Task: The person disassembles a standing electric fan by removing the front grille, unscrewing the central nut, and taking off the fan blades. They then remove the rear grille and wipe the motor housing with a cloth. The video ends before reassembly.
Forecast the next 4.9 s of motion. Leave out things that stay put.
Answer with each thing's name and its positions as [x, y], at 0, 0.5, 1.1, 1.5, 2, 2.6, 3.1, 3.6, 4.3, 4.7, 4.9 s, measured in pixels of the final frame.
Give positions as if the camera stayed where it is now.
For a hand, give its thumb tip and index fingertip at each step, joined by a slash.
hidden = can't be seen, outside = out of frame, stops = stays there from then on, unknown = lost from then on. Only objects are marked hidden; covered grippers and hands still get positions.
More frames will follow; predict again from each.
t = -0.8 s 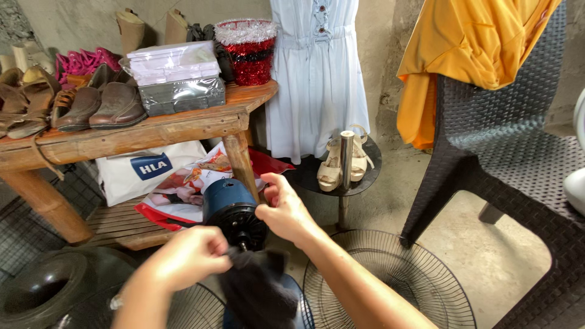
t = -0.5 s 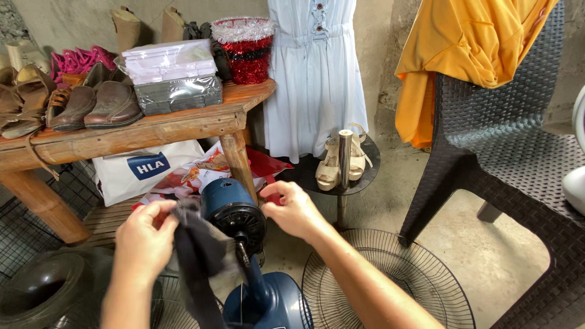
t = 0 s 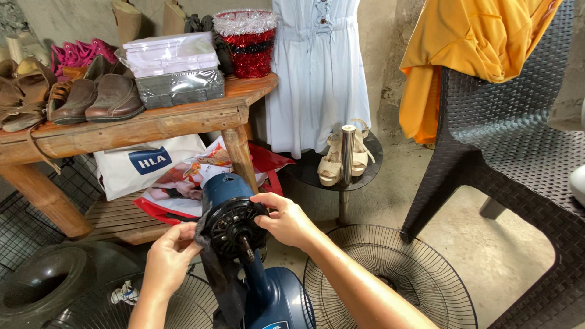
dark gray cloth: [219, 274] [221, 269] [214, 295] [227, 256] [229, 214] [264, 248] [283, 262] [289, 231] [281, 247] [282, 277] [285, 276]
blue electric fan body with motor housing: [232, 212] [238, 208] [235, 215] [233, 200] [230, 211] [226, 214] [232, 215] [222, 213] [232, 214] [233, 214] [238, 217]
left hand: [202, 236]/[199, 223] [214, 216]/[211, 204] [205, 275]/[206, 272] [193, 218]/[194, 210] [217, 223]/[213, 207] [215, 224]/[215, 206] [218, 225]/[216, 205] [216, 227]/[211, 209] stops
right hand: [257, 221]/[253, 199] [258, 228]/[251, 202] [254, 227]/[250, 214] [223, 252]/[231, 244] [237, 216]/[233, 201] [244, 194]/[243, 192] [262, 201]/[257, 201] [219, 205]/[219, 200] [272, 202]/[269, 192] [270, 248]/[265, 243] [266, 231]/[262, 222]

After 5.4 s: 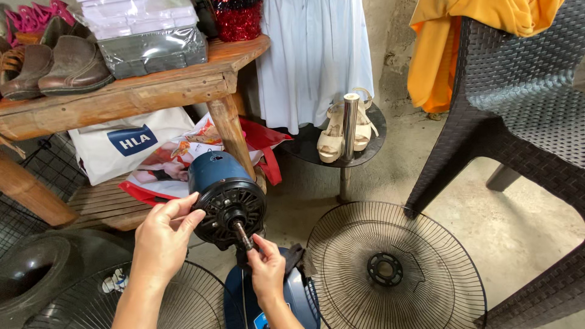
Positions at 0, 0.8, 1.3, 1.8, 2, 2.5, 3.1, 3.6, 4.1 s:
dark gray cloth: [291, 260] [252, 249] [248, 251] [268, 258] [265, 243] [268, 236] [269, 230] [270, 224] [273, 242]
blue electric fan body with motor housing: [227, 198] [221, 201] [220, 201] [221, 201] [222, 202] [227, 203] [221, 213] [221, 204] [221, 207]
left hand: [202, 214]/[194, 196] [201, 213]/[194, 196] [202, 214]/[194, 196] [201, 213]/[192, 197] [202, 214]/[193, 199] [200, 217]/[194, 200] [194, 219]/[188, 205] stops
right hand: [250, 252]/[255, 238] [234, 248]/[243, 235] [250, 243]/[248, 242] [258, 252]/[259, 249] [254, 248]/[256, 238] [264, 231]/[258, 225] [207, 180]/[200, 178] [237, 158]/[238, 154] [265, 203]/[262, 204]

